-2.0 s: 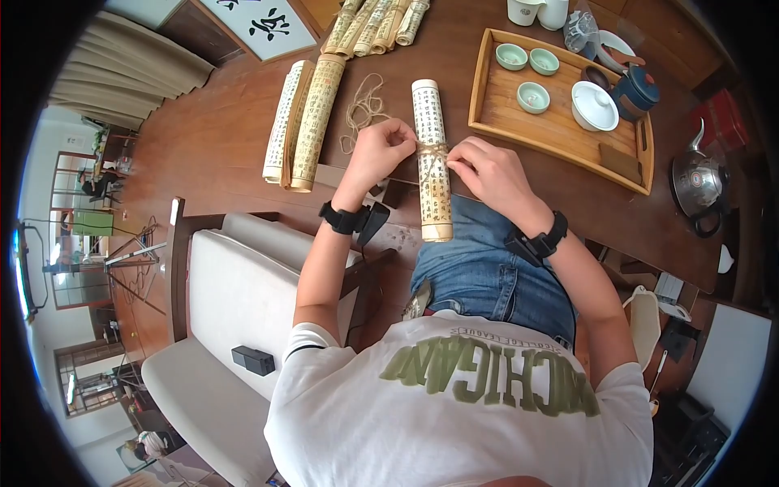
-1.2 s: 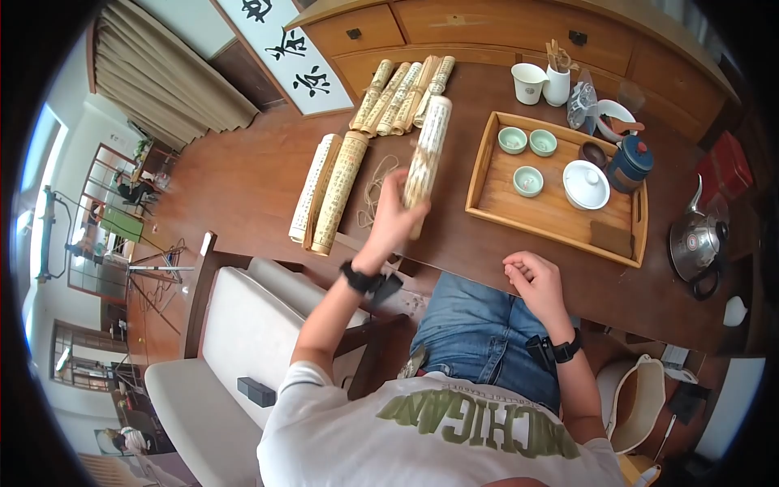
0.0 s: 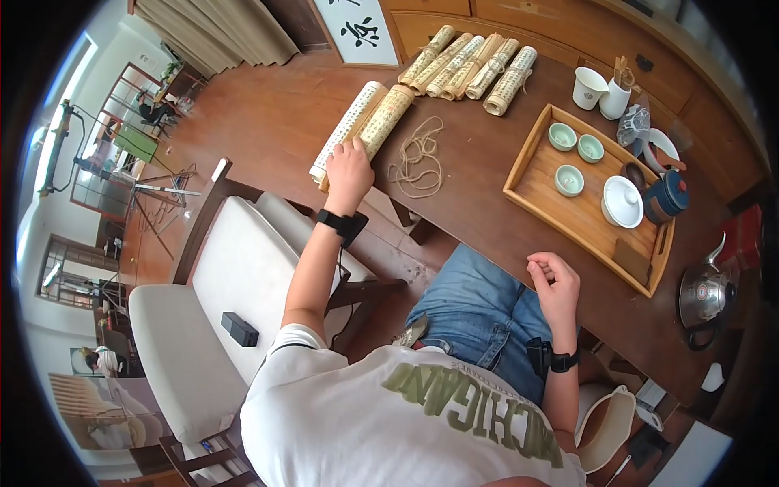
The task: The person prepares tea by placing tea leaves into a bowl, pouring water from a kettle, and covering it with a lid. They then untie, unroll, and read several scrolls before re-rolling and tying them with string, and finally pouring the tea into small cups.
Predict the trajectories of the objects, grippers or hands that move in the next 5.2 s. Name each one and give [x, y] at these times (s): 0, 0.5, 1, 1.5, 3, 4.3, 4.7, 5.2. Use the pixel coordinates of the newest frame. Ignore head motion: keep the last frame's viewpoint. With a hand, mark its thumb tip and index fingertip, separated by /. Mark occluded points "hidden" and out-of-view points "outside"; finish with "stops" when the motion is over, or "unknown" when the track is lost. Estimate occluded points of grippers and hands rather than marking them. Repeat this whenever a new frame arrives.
tan calligraphy scroll: [375, 129] [455, 166] [552, 310] [497, 361] [543, 300] [574, 217] [569, 238] [574, 217]
left hand: [363, 165]/[357, 147] [443, 250]/[450, 214] [513, 347]/[542, 301] [488, 356]/[521, 334] [480, 365]/[509, 353] [560, 258]/[563, 225] [557, 262]/[566, 212] [554, 264]/[561, 229]
right hand: [532, 263]/[533, 259] [517, 270]/[535, 236] [516, 331]/[564, 270] [479, 371]/[504, 309] [489, 321]/[511, 293] [543, 203]/[598, 152] [516, 228]/[545, 194] [533, 229]/[543, 193]

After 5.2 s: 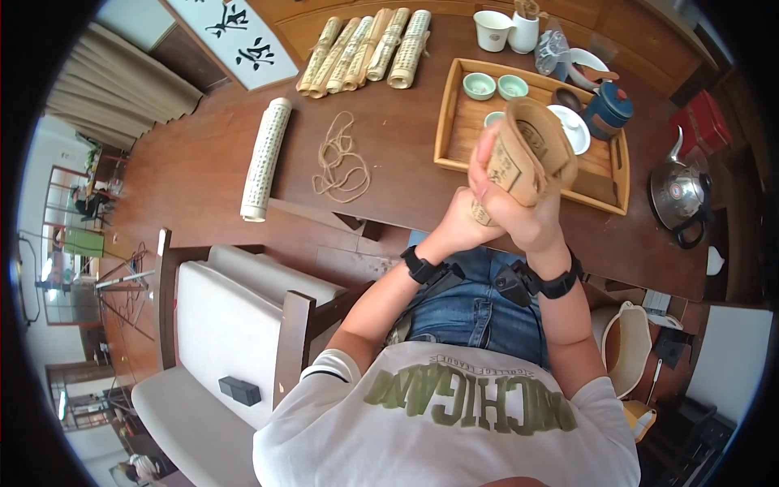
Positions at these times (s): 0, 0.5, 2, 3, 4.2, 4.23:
tan calligraphy scroll: [517, 164] [574, 271] [538, 209] [518, 167] [373, 115] [365, 117]
left hand: [514, 218]/[508, 179] [493, 329]/[512, 313] [538, 221]/[540, 175] [523, 224]/[515, 160] [370, 168]/[360, 154] [363, 169]/[353, 155]
right hand: [475, 195]/[473, 152] [511, 339]/[526, 292] [506, 212]/[527, 164] [464, 206]/[468, 117] [465, 181]/[482, 134] [464, 188]/[474, 145]

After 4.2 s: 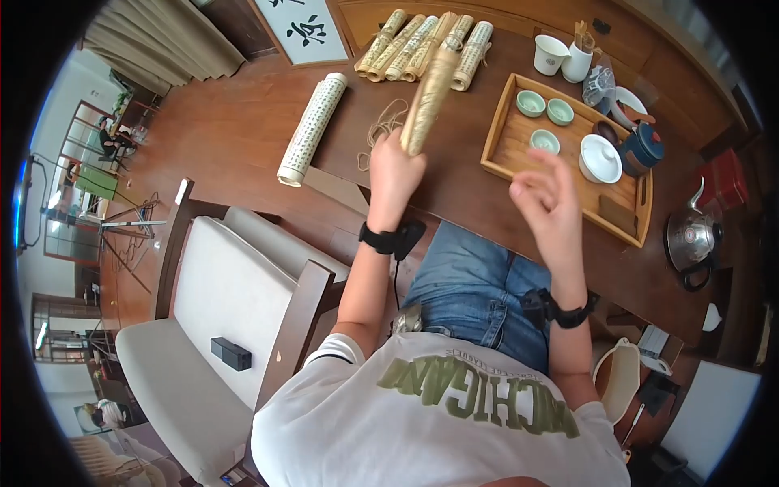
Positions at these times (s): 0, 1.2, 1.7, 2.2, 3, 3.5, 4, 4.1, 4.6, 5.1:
tan calligraphy scroll: [426, 107] [348, 75] [233, 22] [451, 148] [441, 276] [446, 199] [459, 232] [464, 264] [466, 198] [480, 284]
piece of jute twine: [387, 121] [428, 130] [453, 168] [482, 217] [486, 253] [468, 238] [488, 253] [490, 273] [468, 198] [498, 289]
piece of jute twine: [368, 151] [456, 156] [463, 137] [481, 148] stops
left hand: [414, 155]/[408, 140] [366, 81]/[399, 57] outside [455, 230]/[480, 190] [417, 265]/[429, 253] [434, 219]/[429, 192] [440, 243]/[446, 224] [449, 260]/[458, 246] [477, 233]/[465, 199] [465, 294]/[490, 271]
right hand: [515, 187]/[529, 151] [440, 205]/[444, 178] [441, 184]/[443, 160] [487, 219]/[478, 202] [552, 215]/[549, 215] [495, 281]/[504, 276] [528, 288]/[546, 284] [526, 269]/[543, 263] [493, 253]/[489, 248] [524, 296]/[525, 295]

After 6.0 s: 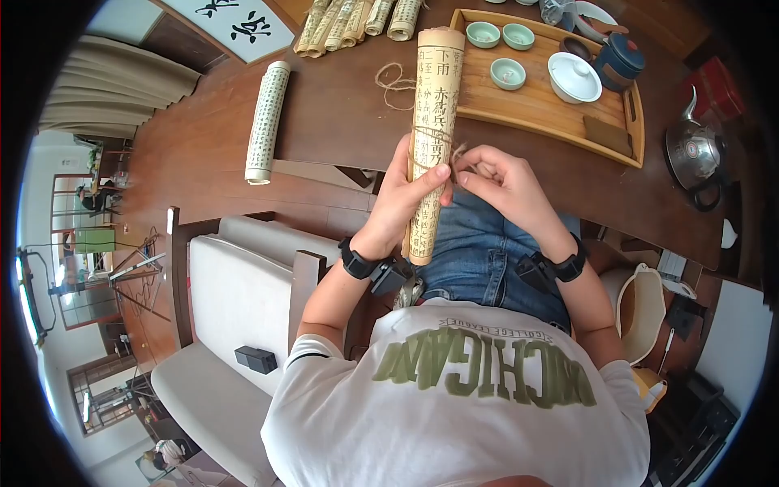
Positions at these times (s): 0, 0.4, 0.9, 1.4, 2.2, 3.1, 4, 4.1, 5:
tan calligraphy scroll: [431, 149] [419, 142] [422, 147] [470, 163] [454, 170] [456, 180] [451, 180] [457, 166] [437, 185]
piece of jute twine: [433, 142] [436, 141] [442, 152] [470, 156] hidden [449, 175] [432, 176] stops
left hand: [448, 163]/[440, 137] [433, 150]/[425, 133] [428, 140]/[421, 132] [463, 156]/[448, 120] [471, 186]/[470, 159] [429, 161]/[460, 174] [363, 181]/[398, 154] [383, 185]/[411, 158] [436, 214]/[409, 164]
right hand: [461, 175]/[461, 169] [451, 186]/[448, 173] [462, 167]/[464, 190] [474, 141]/[473, 165] [444, 197]/[458, 196] [462, 182]/[450, 153] [439, 180]/[441, 178] [437, 189]/[440, 185] [446, 182]/[434, 188]

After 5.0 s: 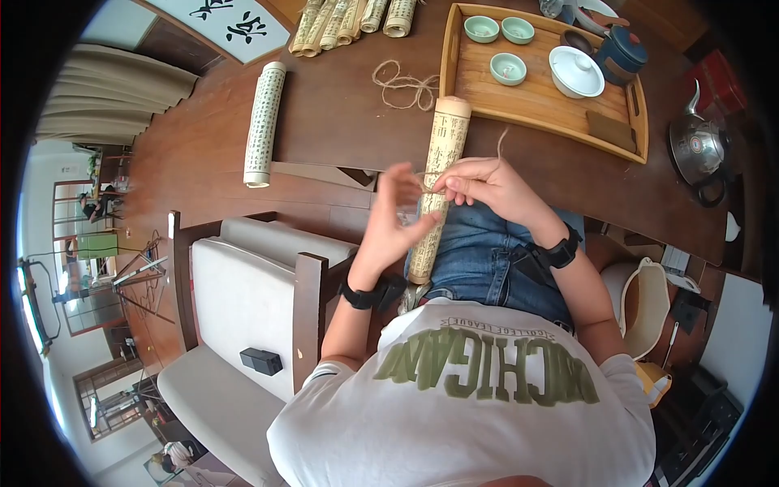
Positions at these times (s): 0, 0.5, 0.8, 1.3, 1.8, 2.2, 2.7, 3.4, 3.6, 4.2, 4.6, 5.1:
tan calligraphy scroll: [438, 186] [464, 169] [470, 171] [468, 167] [466, 165] [460, 168] [469, 174] [466, 174] [465, 172] [467, 174] [459, 174] [455, 176]
piece of jute twine: [435, 183] [460, 161] [469, 161] [472, 153] [465, 157] [461, 164] [462, 169] [465, 164] [461, 164] [461, 171] [462, 180] [457, 180]
left hand: [438, 215]/[409, 164] [470, 198]/[452, 162] [451, 162]/[463, 143] [463, 156]/[475, 140] [432, 144]/[440, 141] [411, 160]/[411, 166] [419, 156]/[419, 172] [466, 171]/[467, 148] [462, 172]/[466, 150] [460, 192]/[452, 187] [458, 199]/[458, 192] [459, 158]/[473, 146]
right hand: [447, 182]/[435, 189] [473, 171]/[464, 164] [482, 174]/[477, 167] [481, 157]/[487, 152] [485, 160]/[492, 159] [492, 174]/[501, 177] [486, 182]/[487, 186] [471, 172]/[476, 166] [470, 171]/[476, 165] [473, 168]/[472, 166] [472, 179]/[468, 174] [473, 178]/[475, 173]

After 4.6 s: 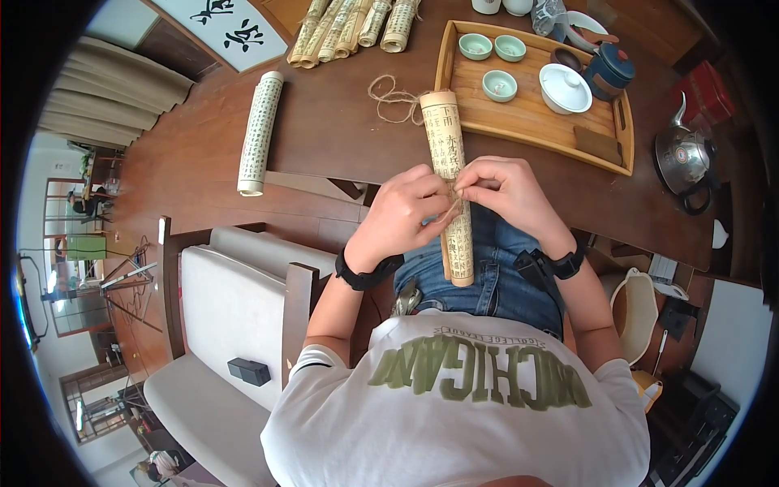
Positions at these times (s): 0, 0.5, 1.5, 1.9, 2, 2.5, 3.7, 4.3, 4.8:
tan calligraphy scroll: [452, 186] [447, 187] [444, 186] [444, 186] [444, 187] [442, 189] [366, 10] stops
white calligraphy scroll: [259, 133] [259, 133] [259, 133] [259, 133] [259, 133] [259, 133] [259, 133] [268, 114] [443, 138]
piece of jute twine: [454, 191] [450, 191] [444, 181] [444, 180] [444, 181] [439, 180] outside stops
left hand: [450, 210]/[450, 203] [451, 171]/[465, 160] [429, 169]/[428, 151] [418, 165]/[409, 152] [421, 165]/[409, 149] [463, 244]/[437, 203] [330, 87]/[303, 61] [275, 149]/[258, 140] [450, 196]/[444, 154]
right hand: [464, 191]/[460, 186] [464, 190]/[467, 185] [471, 198]/[470, 197] [475, 202]/[472, 201] [476, 203]/[470, 200] [474, 213]/[471, 204] [510, 173]/[506, 169] [509, 172]/[505, 168] [513, 165]/[504, 161]

